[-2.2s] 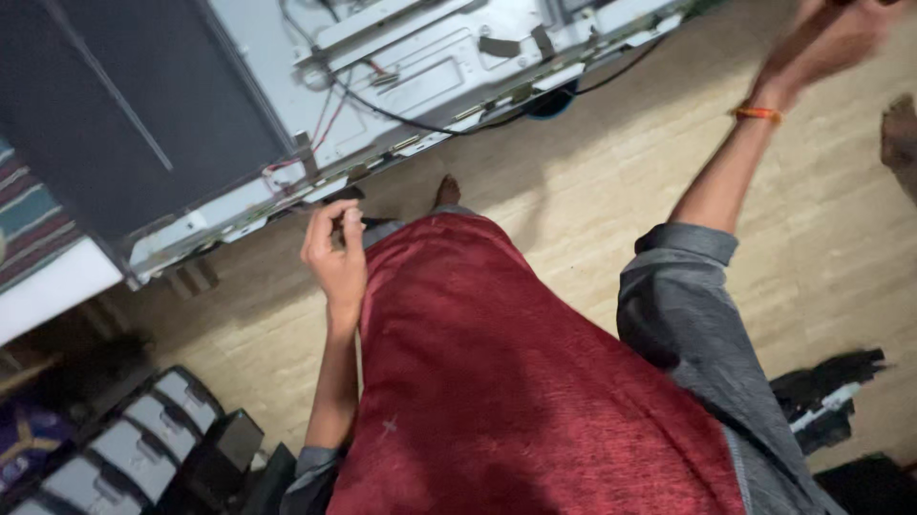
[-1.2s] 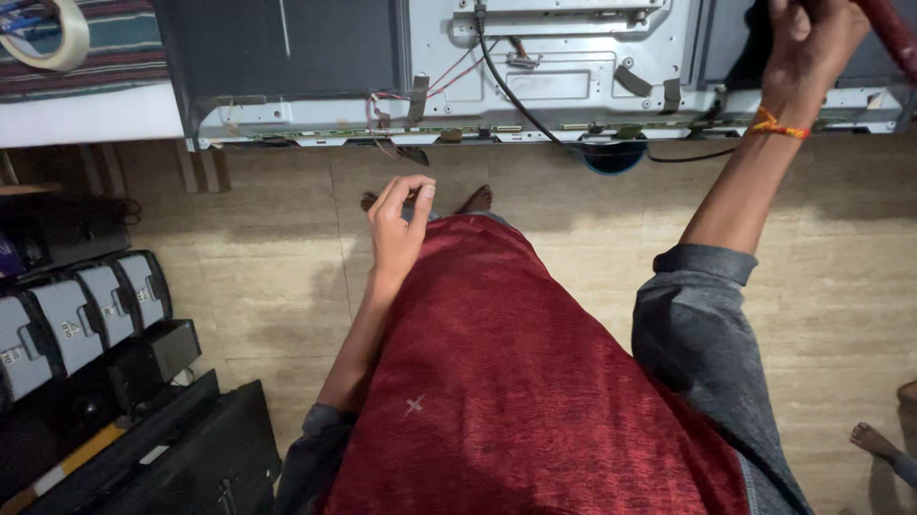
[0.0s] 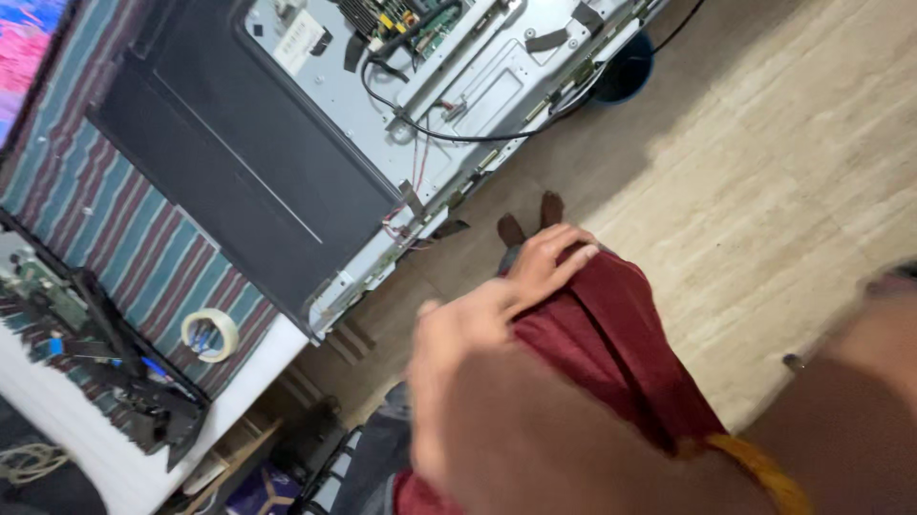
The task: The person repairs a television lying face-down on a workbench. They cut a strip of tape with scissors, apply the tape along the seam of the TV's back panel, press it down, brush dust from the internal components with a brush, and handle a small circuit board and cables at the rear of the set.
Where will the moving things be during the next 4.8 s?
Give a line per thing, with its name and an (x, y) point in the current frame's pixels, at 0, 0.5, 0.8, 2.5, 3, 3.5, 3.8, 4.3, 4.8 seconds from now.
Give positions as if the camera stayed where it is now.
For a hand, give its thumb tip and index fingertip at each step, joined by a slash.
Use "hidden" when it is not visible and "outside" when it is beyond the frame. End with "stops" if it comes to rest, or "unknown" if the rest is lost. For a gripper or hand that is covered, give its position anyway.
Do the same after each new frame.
small green circuit board with ribbon cables: hidden hidden hidden hidden outside outside outside (771, 68) (777, 28)
left hand: (596, 251)/(595, 242) (679, 199)/(677, 191) (844, 101)/(830, 103) unknown
right hand: (482, 369)/(466, 314) (862, 208)/(833, 137) outside outside outside outside outside (790, 28)/(777, 30) outside

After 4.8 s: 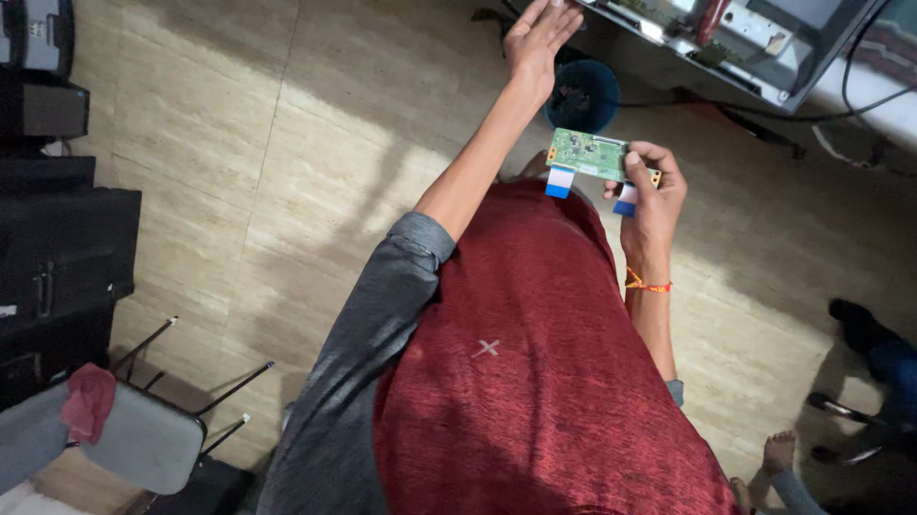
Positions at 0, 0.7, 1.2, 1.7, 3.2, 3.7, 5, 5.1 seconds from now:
small green circuit board with ribbon cables: (598, 156) (613, 81) outside outside outside outside outside outside
black power cable: (645, 103) (555, 29) outside (454, 1) outside outside outside outside
right hand: (631, 156)/(632, 150) (657, 81)/(660, 72) outside (599, 16)/(612, 7) outside outside outside outside

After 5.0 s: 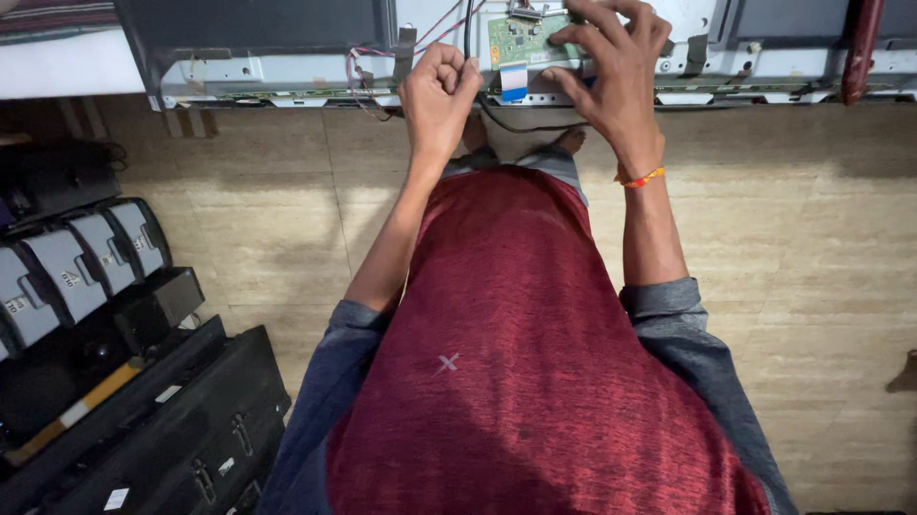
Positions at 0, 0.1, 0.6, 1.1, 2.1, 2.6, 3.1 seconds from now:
left hand: (473, 62)/(460, 75) (471, 61)/(459, 74) (474, 62)/(461, 76) (479, 66)/(460, 68) (475, 77)/(493, 46) (479, 70)/(480, 39) (486, 122)/(479, 111)
right hand: (550, 77)/(561, 44) (552, 75)/(561, 45) (551, 67)/(563, 26) (550, 71)/(562, 34) (619, 75)/(618, 56) (631, 77)/(629, 47) (615, 132)/(613, 113)

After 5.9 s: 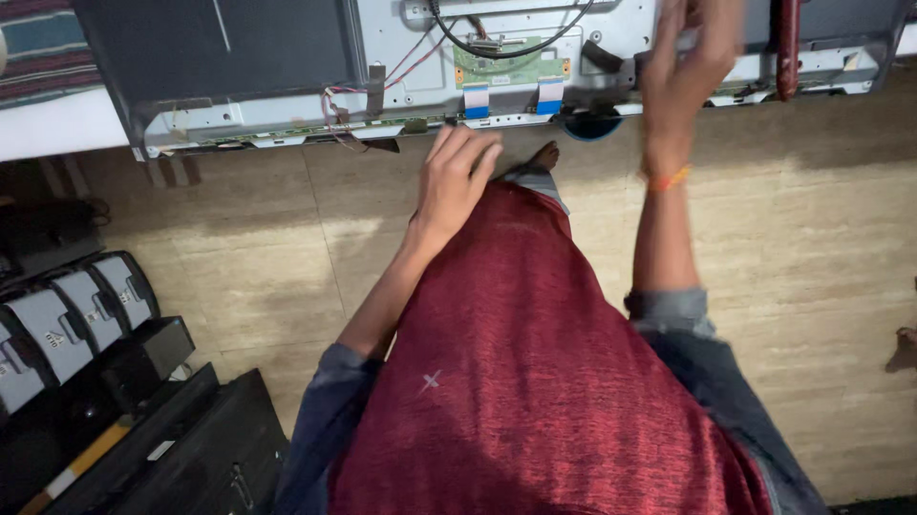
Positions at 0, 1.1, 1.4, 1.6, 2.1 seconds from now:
left hand: (494, 149)/(494, 135) (513, 119)/(530, 91) (516, 115)/(527, 89) (509, 118)/(510, 91) (443, 97)/(439, 68)

